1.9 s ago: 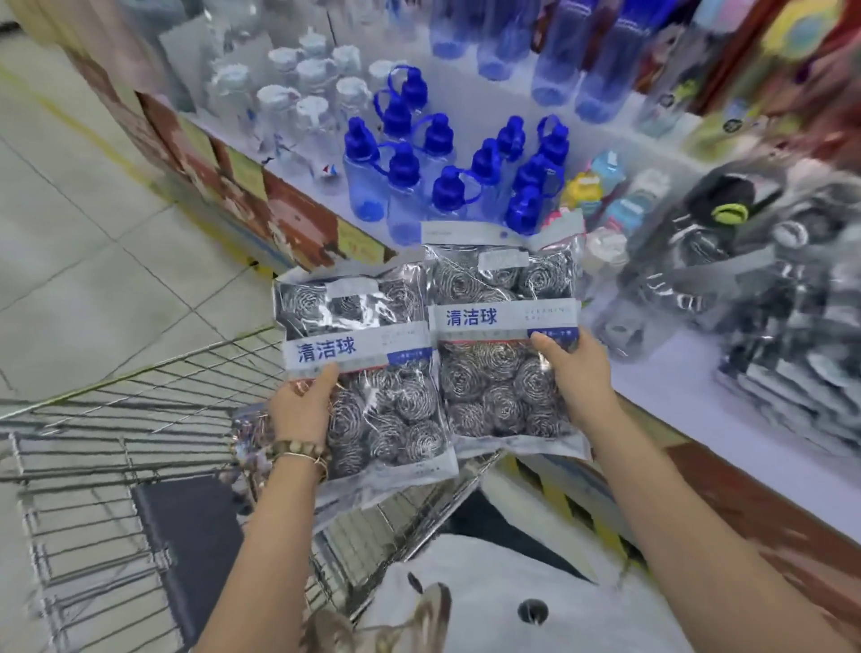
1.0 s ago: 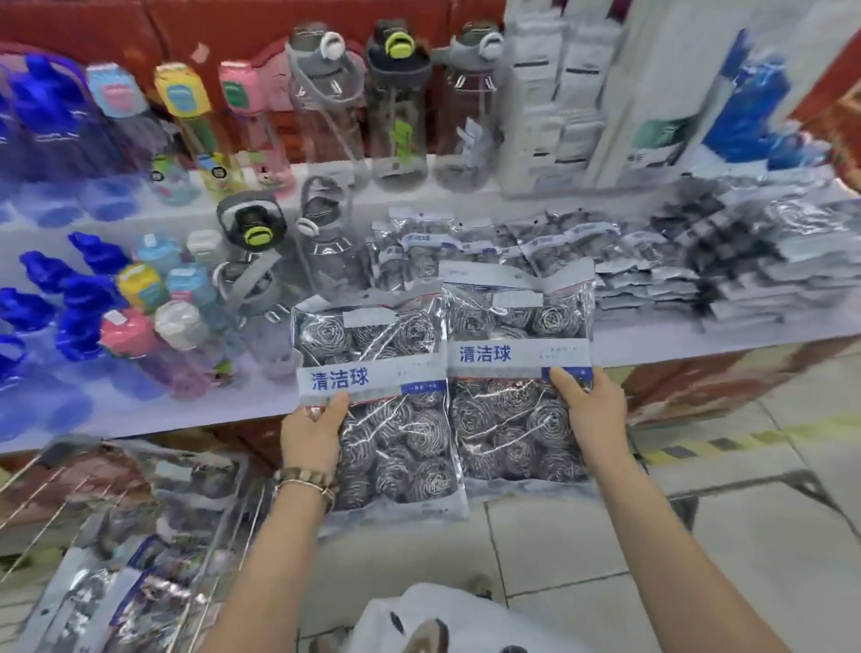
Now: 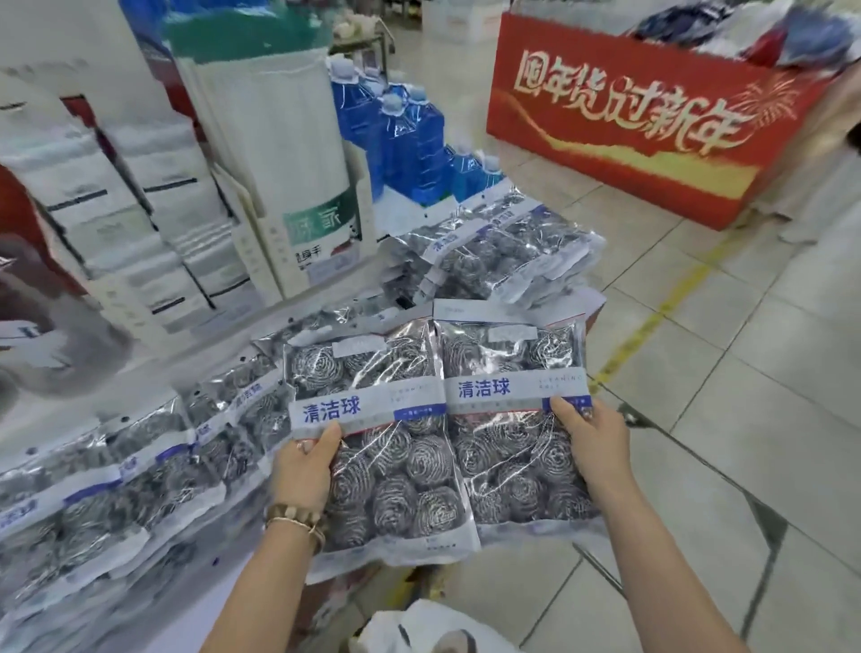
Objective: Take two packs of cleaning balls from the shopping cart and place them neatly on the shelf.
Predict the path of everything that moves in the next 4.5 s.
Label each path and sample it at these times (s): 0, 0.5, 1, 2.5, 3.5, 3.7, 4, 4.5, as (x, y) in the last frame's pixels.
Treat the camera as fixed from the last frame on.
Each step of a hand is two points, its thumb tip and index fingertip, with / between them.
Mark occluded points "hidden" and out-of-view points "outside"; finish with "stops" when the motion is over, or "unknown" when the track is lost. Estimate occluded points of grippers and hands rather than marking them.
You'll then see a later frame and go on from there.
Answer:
pack of steel cleaning balls: (381, 442) (426, 315) (475, 249) (485, 247) (480, 253) stops
pack of steel cleaning balls: (519, 420) (548, 284) (566, 188) (546, 196) (550, 188) stops
left hand: (333, 421)/(322, 464) (388, 293)/(389, 319) (447, 231)/(454, 244) (477, 217)/(436, 205) (509, 223)/(470, 209) (508, 222)/(470, 209) (508, 219)/(469, 208) (458, 229)/(437, 223)
right hand: (553, 397)/(554, 392) (579, 266)/(579, 266) (568, 176)/(573, 180) (525, 191)/(525, 172) (501, 217)/(492, 204) (500, 215)/(490, 203) (503, 214)/(492, 201) (471, 224)/(449, 214)

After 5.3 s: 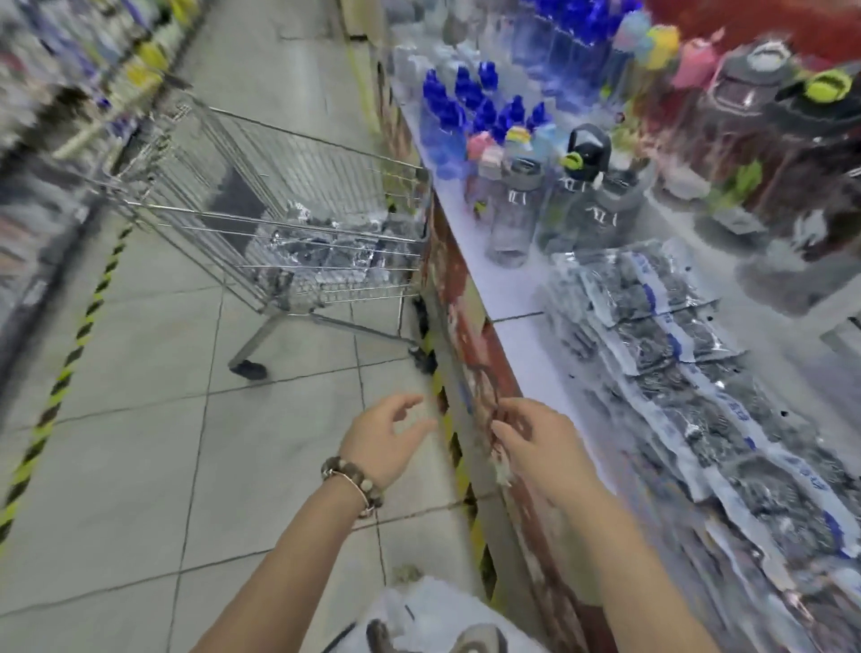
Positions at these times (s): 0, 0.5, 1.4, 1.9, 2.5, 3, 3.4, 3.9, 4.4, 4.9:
pack of steel cleaning balls: hidden (305, 235) (305, 235) (305, 235) (306, 236) (306, 237) (290, 196) (281, 157) (332, 156) (428, 237)
pack of steel cleaning balls: hidden (355, 245) (355, 245) (355, 245) (354, 244) (351, 241) (349, 195) (349, 159) (373, 183) (417, 295)
left hand: (427, 417)/(426, 396) (319, 324)/(320, 313) (279, 171)/(282, 171) (283, 228)/(281, 228) (301, 227)/(288, 229) (303, 230)/(293, 231) (280, 190)/(278, 195) (267, 146)/(268, 152) (323, 143)/(314, 145) (423, 203)/(425, 213)
right hand: (492, 417)/(495, 396) (399, 308)/(402, 297) (343, 185)/(351, 190) (354, 224)/(360, 232) (356, 244)/(375, 255) (357, 243)/(366, 246) (360, 199)/(365, 200) (368, 166)/(369, 162) (397, 198)/(396, 195) (428, 331)/(420, 323)

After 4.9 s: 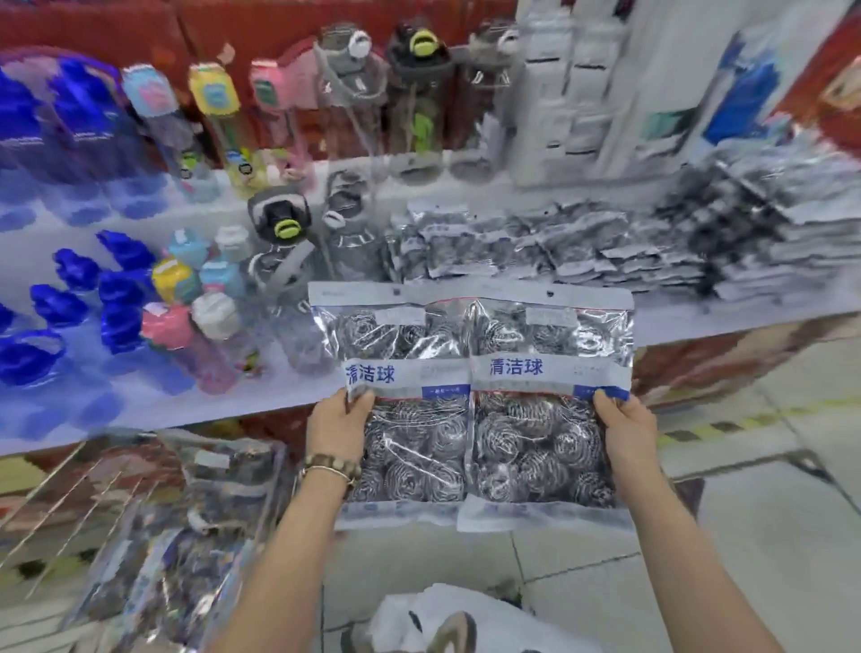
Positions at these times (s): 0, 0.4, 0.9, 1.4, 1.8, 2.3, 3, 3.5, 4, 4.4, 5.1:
pack of steel cleaning balls: (400, 401) (591, 332) (704, 254) (753, 169) (797, 151) (829, 149) (824, 145) (802, 72) (743, 62) (730, 78) (730, 82)
pack of steel cleaning balls: (549, 401) (728, 372) (817, 312) outside outside (842, 189) (857, 180) (834, 163) stops
left hand: (370, 390)/(366, 397) (570, 312)/(568, 328) (684, 234)/(689, 245) (732, 155)/(740, 157) (761, 145)/(778, 141) (793, 148)/(810, 140) (787, 145)/(804, 136) (796, 64)/(791, 64) (722, 65)/(706, 73) (709, 77)/(694, 79) (714, 107)/(700, 90)
right hand: (594, 393)/(588, 400) (792, 366)/(783, 360) outside outside outside outside (829, 158)/(817, 148) (813, 83)/(815, 61) (754, 71)/(761, 56) (737, 91)/(741, 76) (739, 99)/(736, 90)

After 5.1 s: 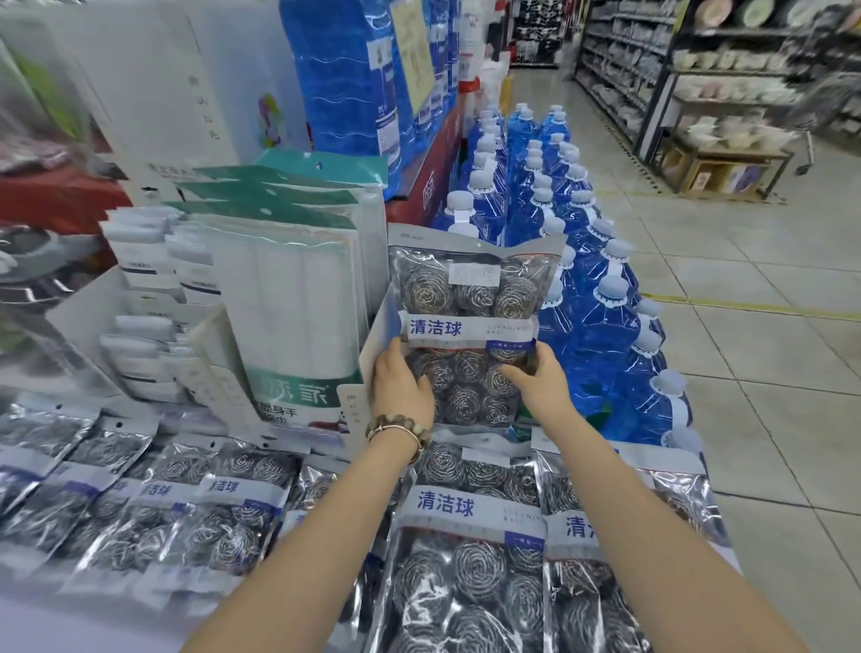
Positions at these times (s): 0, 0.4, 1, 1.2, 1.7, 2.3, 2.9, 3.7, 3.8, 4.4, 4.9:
left hand: (419, 374)/(406, 340) (419, 387)/(400, 340) (358, 503)/(341, 459) (251, 617)/(234, 571) outside outside outside outside outside outside outside
right hand: (500, 363)/(516, 343) (500, 363)/(518, 339) (431, 470)/(436, 433) (334, 560)/(332, 509) outside outside outside outside outside outside outside

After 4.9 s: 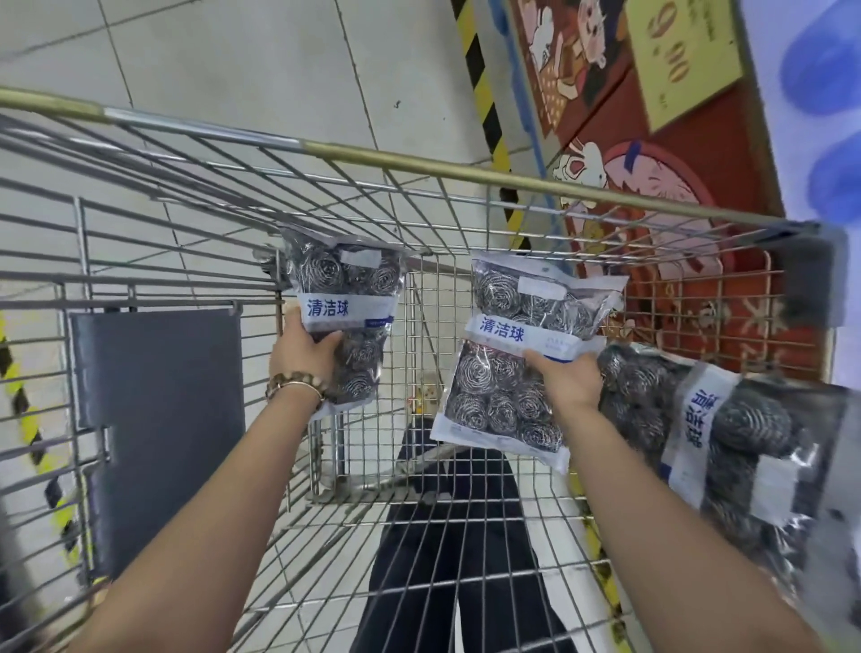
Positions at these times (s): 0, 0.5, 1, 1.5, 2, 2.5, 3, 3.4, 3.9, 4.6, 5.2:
pack of steel cleaning balls: (346, 323) (351, 376) (397, 441) (555, 609) outside outside outside outside outside hidden hidden
pack of steel cleaning balls: (525, 357) (556, 384) (732, 454) outside outside outside outside outside outside hidden hidden
left hand: (336, 330)/(310, 318) (330, 375)/(306, 361) (348, 479)/(318, 437) outside outside outside outside outside unknown
right hand: (533, 350)/(553, 354) (575, 389)/(604, 384) outside outside outside outside outside outside outside unknown

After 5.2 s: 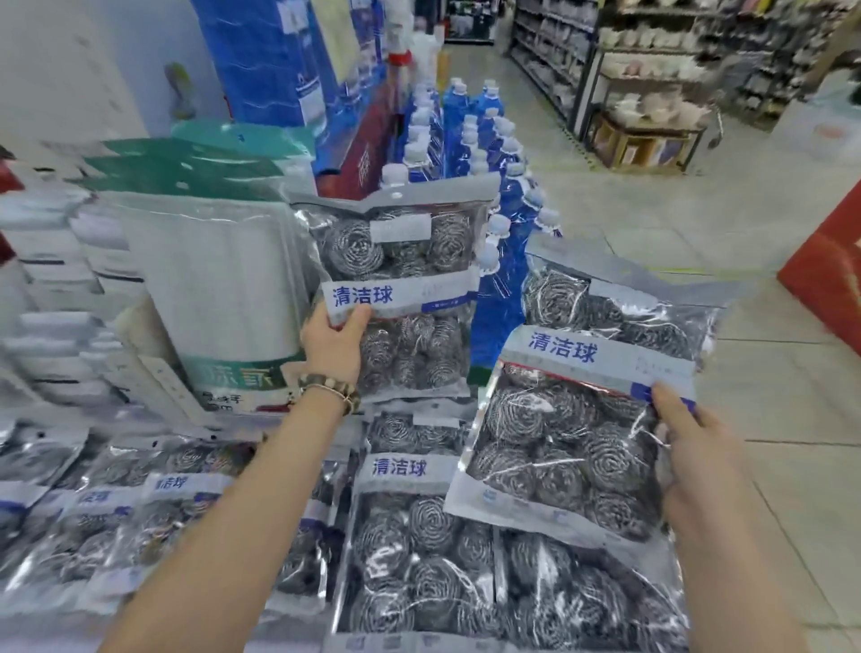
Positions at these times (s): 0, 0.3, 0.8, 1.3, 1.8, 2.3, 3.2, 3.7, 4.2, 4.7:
pack of steel cleaning balls: (397, 299) (417, 320) (401, 321) (398, 314) (394, 320) (390, 319) (390, 319) (390, 319) (390, 319) hidden
pack of steel cleaning balls: (592, 397) (570, 403) (574, 400) (569, 396) (576, 401) (466, 499) (438, 509) (435, 520) (435, 520) hidden
left hand: (363, 304)/(352, 300) (385, 323)/(377, 320) (372, 318)/(345, 303) (423, 343)/(397, 264) (409, 350)/(390, 282) (431, 491)/(416, 440) (501, 546)/(494, 456) (482, 511)/(473, 448) (210, 635)/(189, 586) outside
right hand: (652, 379)/(647, 381) (629, 380)/(625, 384) (628, 381)/(623, 386) (621, 377)/(617, 385) (635, 383)/(626, 384) (521, 457)/(510, 455) (526, 480)/(551, 440) (525, 480)/(547, 444) (292, 540)/(287, 484) outside

